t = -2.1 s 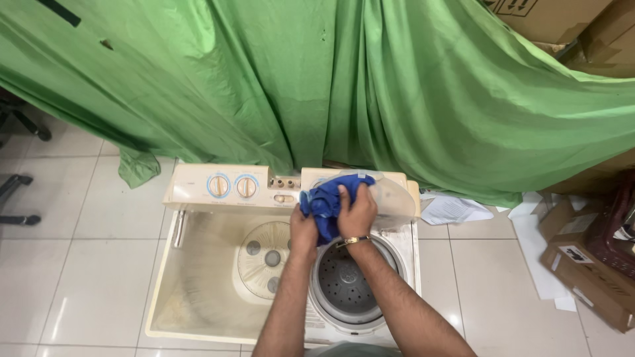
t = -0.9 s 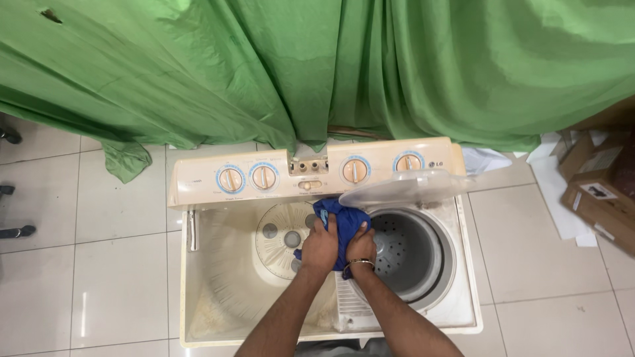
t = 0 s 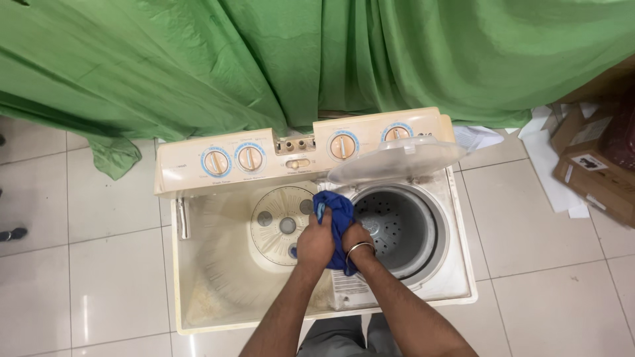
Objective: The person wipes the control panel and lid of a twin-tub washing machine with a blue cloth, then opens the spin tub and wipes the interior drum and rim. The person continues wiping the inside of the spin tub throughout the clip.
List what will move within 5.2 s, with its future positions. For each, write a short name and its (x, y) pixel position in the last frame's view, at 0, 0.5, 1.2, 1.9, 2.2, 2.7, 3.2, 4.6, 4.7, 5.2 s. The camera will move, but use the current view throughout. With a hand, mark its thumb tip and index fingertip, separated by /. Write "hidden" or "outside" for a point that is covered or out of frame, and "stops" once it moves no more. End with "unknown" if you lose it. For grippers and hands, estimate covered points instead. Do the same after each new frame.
blue cloth: (336, 220) (347, 264) (438, 279) (452, 218) (449, 226) (447, 237) (415, 281) (367, 204) (377, 200) (414, 207)
left hand: (325, 231)/(326, 208) (341, 282)/(327, 260) (430, 292)/(415, 269) (445, 223)/(420, 207) (435, 225)/(421, 211) (435, 232)/(434, 231) (406, 285)/(401, 277) (364, 205)/(360, 187) (370, 200)/(362, 190) (409, 200)/(398, 191)
right hand: (350, 222)/(354, 228) (359, 251)/(370, 251) (451, 273)/(463, 266) (449, 195)/(450, 177) (434, 204)/(428, 194) (435, 213)/(437, 208) (431, 283)/(426, 265) (388, 188)/(375, 189) (398, 186)/(382, 187) (428, 207)/(419, 200)

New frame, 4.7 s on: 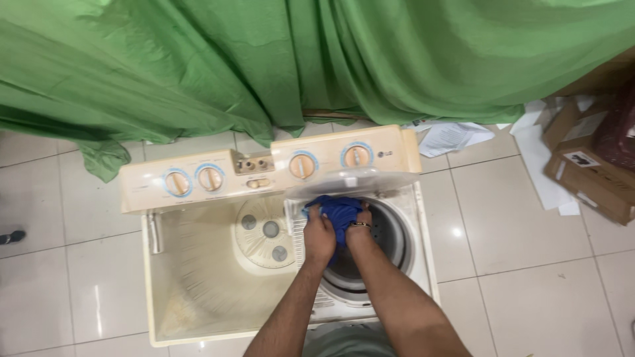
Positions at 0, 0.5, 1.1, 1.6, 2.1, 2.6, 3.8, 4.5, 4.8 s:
blue cloth: (338, 213) (376, 220) (330, 245) (325, 247) (324, 244) (327, 245) (329, 245) (330, 244) (334, 252)
left hand: (325, 217)/(319, 205) (366, 216)/(357, 206) (329, 259)/(308, 242) (323, 260)/(307, 232) (319, 257)/(303, 231) (322, 260)/(303, 233) (323, 259)/(306, 233) (322, 257)/(308, 232) (325, 267)/(317, 241)
right hand: (364, 197)/(349, 197) (393, 218)/(385, 211) (335, 228)/(329, 219) (322, 222)/(322, 214) (321, 211)/(332, 209) (323, 210)/(335, 212) (323, 210)/(336, 210) (325, 206)/(339, 202) (329, 216)/(348, 223)

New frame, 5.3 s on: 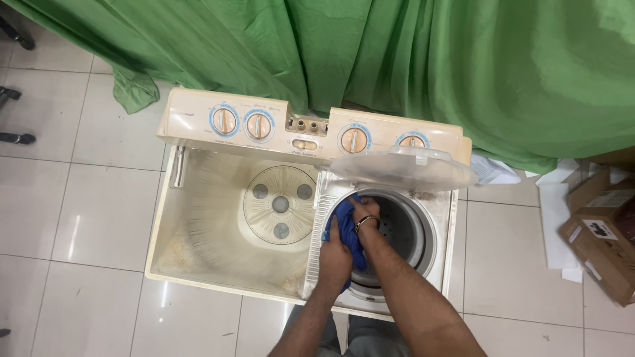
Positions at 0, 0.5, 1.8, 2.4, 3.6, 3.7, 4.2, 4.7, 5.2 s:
blue cloth: (347, 230) (343, 238) (402, 296) (427, 259) (371, 284) (375, 287) (377, 270) (397, 233) (377, 210)
left hand: (341, 244)/(332, 216) (347, 260)/(334, 232) (390, 287)/(391, 283) (414, 260)/(413, 251) (366, 284)/(363, 280) (368, 284)/(365, 279) (354, 279)/(356, 256) (355, 236)/(359, 234) (365, 235)/(342, 219)
right hand: (347, 193)/(357, 200) (338, 211)/(347, 220) (395, 264)/(393, 257) (401, 226)/(399, 219) (370, 269)/(374, 257) (373, 269)/(379, 256) (383, 249)/(376, 252) (409, 216)/(399, 212) (384, 211)/(381, 203)

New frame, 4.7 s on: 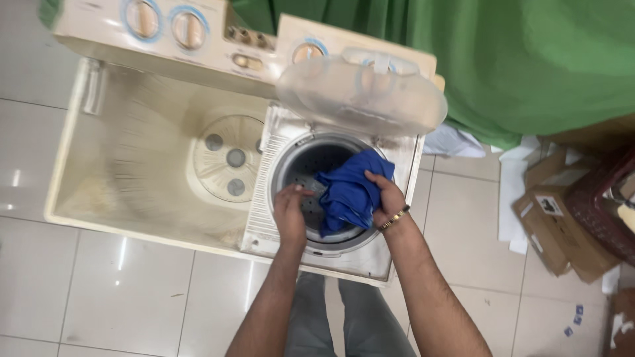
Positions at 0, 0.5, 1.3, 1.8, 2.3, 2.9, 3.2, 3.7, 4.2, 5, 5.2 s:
blue cloth: (351, 190) (333, 166) (327, 166) (317, 151) (309, 150) (310, 151) (310, 153) (308, 157) (308, 155) (331, 163) (318, 168)
left hand: (303, 188)/(308, 188) (316, 190)/(290, 167) (317, 193)/(298, 166) (312, 190)/(294, 165) (310, 185)/(295, 166) (313, 178)/(295, 159) (311, 183)/(291, 159) (307, 184)/(294, 157) (315, 178)/(290, 151) (315, 188)/(318, 166) (316, 187)/(305, 164)
right hand: (367, 171)/(356, 168) (341, 166)/(339, 159) (330, 161)/(330, 155) (319, 150)/(326, 152) (305, 141)/(304, 144) (310, 146)/(324, 141) (318, 158)/(311, 140) (319, 157)/(309, 139) (326, 158)/(309, 142) (336, 148)/(330, 150) (315, 156)/(317, 148)

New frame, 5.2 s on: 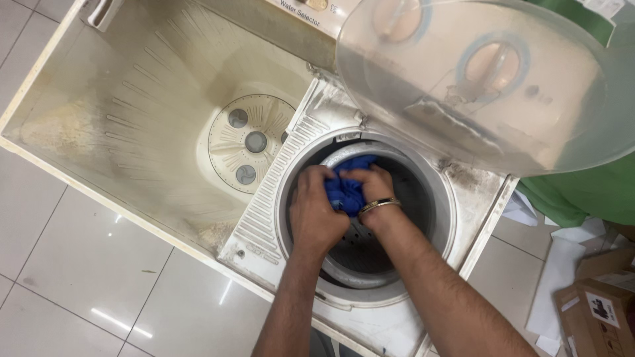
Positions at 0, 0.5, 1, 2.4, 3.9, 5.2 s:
blue cloth: (346, 186) (336, 168) (355, 163) (397, 169) (402, 173) (406, 181)
left hand: (338, 211)/(331, 177) (335, 200)/(318, 163) (322, 210)/(301, 176) (334, 179)/(334, 165) (338, 178)/(336, 161) (341, 169)/(345, 164)
right hand: (346, 170)/(349, 161) (343, 196)/(333, 174) (351, 176)/(339, 142) (357, 174)/(352, 147) (361, 169)/(358, 147) (363, 171)/(360, 160)

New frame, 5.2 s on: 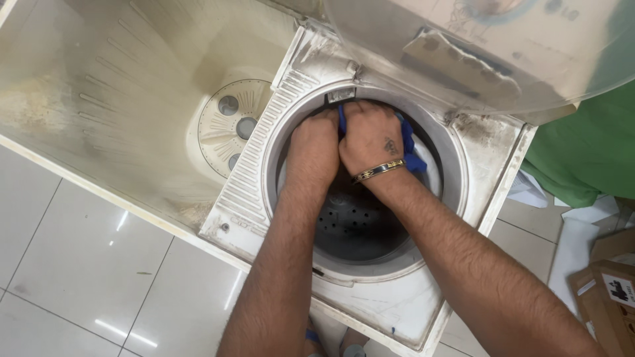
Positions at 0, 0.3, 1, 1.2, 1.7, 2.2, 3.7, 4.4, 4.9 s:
blue cloth: (401, 139) (410, 137) (411, 138) (412, 139) (408, 139) (407, 141) (410, 137) (432, 149) (428, 145)
left hand: (328, 127)/(332, 123) (321, 145)/(316, 115) (320, 142)/(319, 124) (310, 149)/(307, 131) (323, 137)/(324, 121) (329, 133)/(334, 129) (330, 126)/(337, 121) (322, 125)/(327, 119) (320, 140)/(321, 119)
right hand: (352, 130)/(350, 117) (362, 127)/(365, 111) (361, 130)/(364, 112) (361, 128)/(363, 110) (357, 131)/(354, 116) (350, 134)/(348, 118) (358, 135)/(347, 108) (378, 131)/(380, 114) (376, 130)/(383, 112)

